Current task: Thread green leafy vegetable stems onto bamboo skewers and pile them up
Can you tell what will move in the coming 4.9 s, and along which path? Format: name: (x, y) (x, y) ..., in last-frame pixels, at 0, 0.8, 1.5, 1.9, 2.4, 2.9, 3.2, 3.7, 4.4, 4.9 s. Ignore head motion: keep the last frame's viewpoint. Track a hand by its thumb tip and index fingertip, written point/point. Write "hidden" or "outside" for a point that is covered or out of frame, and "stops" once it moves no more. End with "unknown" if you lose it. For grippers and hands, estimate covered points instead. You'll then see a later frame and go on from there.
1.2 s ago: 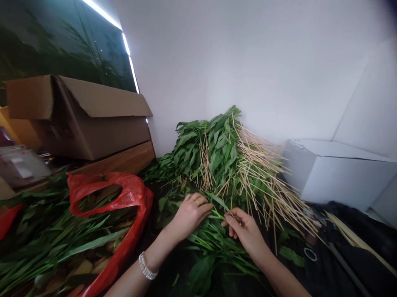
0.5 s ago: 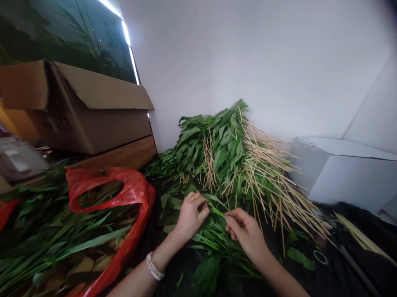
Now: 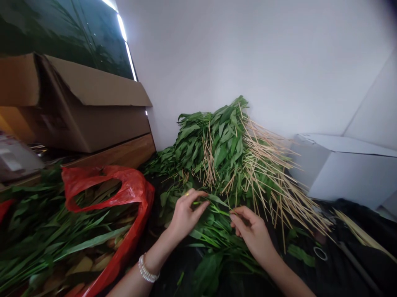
left hand: (205, 201)/(207, 197) (210, 215)/(214, 213) (190, 190)/(195, 192) (209, 207)/(209, 204) (215, 218)/(219, 212) (210, 212)/(214, 214) (210, 209)/(215, 209) (193, 189)/(198, 190) (219, 218)/(223, 212) (216, 220)/(218, 219)
right hand: (230, 214)/(230, 215) (229, 217)/(228, 214) (236, 209)/(234, 212) (233, 214)/(232, 218) (229, 218)/(229, 221) (227, 220)/(227, 224) (225, 218)/(226, 223) (232, 212)/(233, 219) (229, 220)/(229, 225) (227, 223)/(225, 228)

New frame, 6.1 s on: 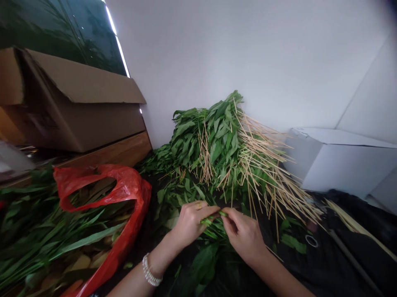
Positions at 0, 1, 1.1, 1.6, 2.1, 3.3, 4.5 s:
handful of green stem pieces: (207, 221) (166, 184) (147, 171) (171, 156) hidden hidden hidden
left hand: (217, 216)/(219, 210) (172, 178)/(176, 179) (157, 165)/(162, 168) (179, 156)/(177, 159) (174, 184)/(168, 175) (195, 188)/(198, 191) (191, 194)/(194, 187)
right hand: (226, 216)/(222, 214) (226, 220)/(218, 210) (226, 221)/(218, 210) (226, 223)/(217, 212) (226, 222)/(217, 212) (239, 216)/(234, 218) (246, 195)/(244, 191)

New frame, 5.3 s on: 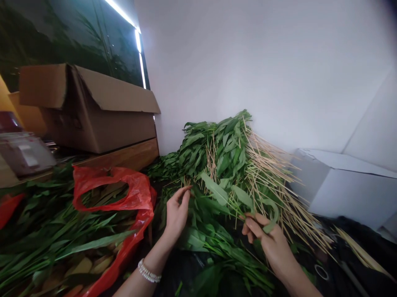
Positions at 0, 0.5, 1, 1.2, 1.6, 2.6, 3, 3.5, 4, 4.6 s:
leafy green vegetable stem: (231, 204) (229, 203) (226, 207) (226, 207) (225, 205) (228, 209) (229, 211) (231, 209) (235, 216) (232, 215)
left hand: (189, 191)/(192, 187) (197, 210)/(200, 209) (213, 212)/(212, 204) (211, 215)/(214, 211) (218, 230)/(220, 233) (192, 199)/(193, 206) (183, 195)/(184, 191) (217, 209)/(221, 205) (223, 215)/(222, 217) (215, 209)/(219, 211)
right hand: (246, 218)/(242, 223) (241, 221)/(239, 221) (239, 224)/(237, 224) (238, 224)/(236, 225) (239, 223)/(237, 223) (242, 227)/(242, 230) (241, 227)/(238, 226) (240, 223)/(239, 227) unknown

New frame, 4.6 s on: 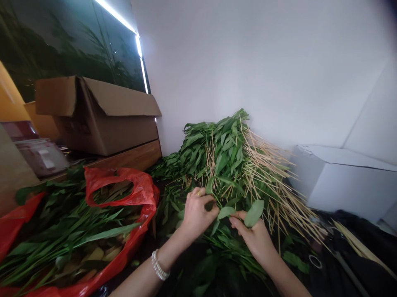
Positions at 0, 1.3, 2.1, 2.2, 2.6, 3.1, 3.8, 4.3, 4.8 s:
leafy green vegetable stem: (227, 208) (219, 220) (219, 219) (220, 219) (222, 211) (223, 211) (224, 211) (224, 210) (219, 211)
long green leaf: hidden (191, 221) (188, 226) (187, 226) (181, 235) (185, 226) hidden hidden hidden
left hand: (212, 203)/(215, 205) (179, 193)/(183, 188) (181, 195)/(184, 191) (181, 196)/(184, 193) (180, 197)/(184, 193) (185, 197)/(187, 195) (190, 203)/(192, 200) (177, 287)/(183, 286) unknown
right hand: (232, 218)/(228, 220) (234, 228)/(231, 232) (234, 229)/(230, 233) (234, 227)/(230, 229) (235, 220)/(233, 217) (236, 219)/(234, 216) (235, 219)/(233, 217) (236, 219)/(233, 216) (233, 221)/(230, 220)

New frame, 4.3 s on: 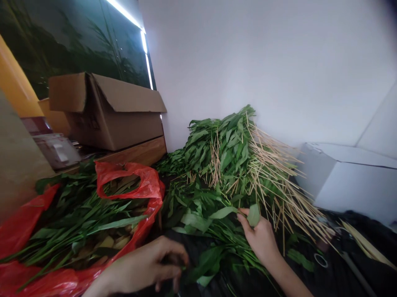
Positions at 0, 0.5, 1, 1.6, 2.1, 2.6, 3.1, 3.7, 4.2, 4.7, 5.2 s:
leafy green vegetable stem: (228, 205) (224, 207) (232, 201) (227, 207) (223, 207) (226, 203) (225, 209) (222, 210) (219, 206) (225, 210) (225, 213)
right hand: (240, 215)/(237, 212) (238, 217)/(234, 216) (247, 217)/(237, 209) (235, 220)/(232, 205) (241, 219)/(232, 211) (244, 217)/(236, 210) (241, 218)/(232, 211) (237, 219)/(229, 212) (243, 219)/(231, 211) stops

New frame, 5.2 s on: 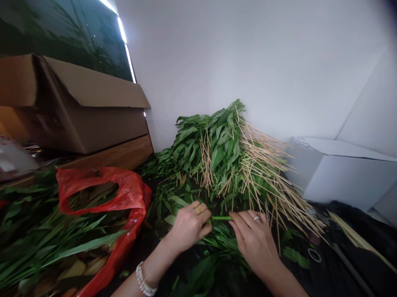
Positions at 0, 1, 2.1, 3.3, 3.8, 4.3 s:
leafy green vegetable stem: (219, 218) (223, 214) (224, 213) (220, 223) (230, 210) (231, 209)
left hand: (207, 219)/(208, 222) (183, 191)/(187, 196) (188, 198)/(192, 196) (212, 223)/(212, 226) (181, 191)/(186, 193) (167, 182)/(172, 182)
right hand: (232, 221)/(228, 215) (233, 219)/(230, 221) (233, 217)/(231, 218) (227, 226)/(224, 229) (234, 214)/(228, 217) (238, 212)/(233, 220)

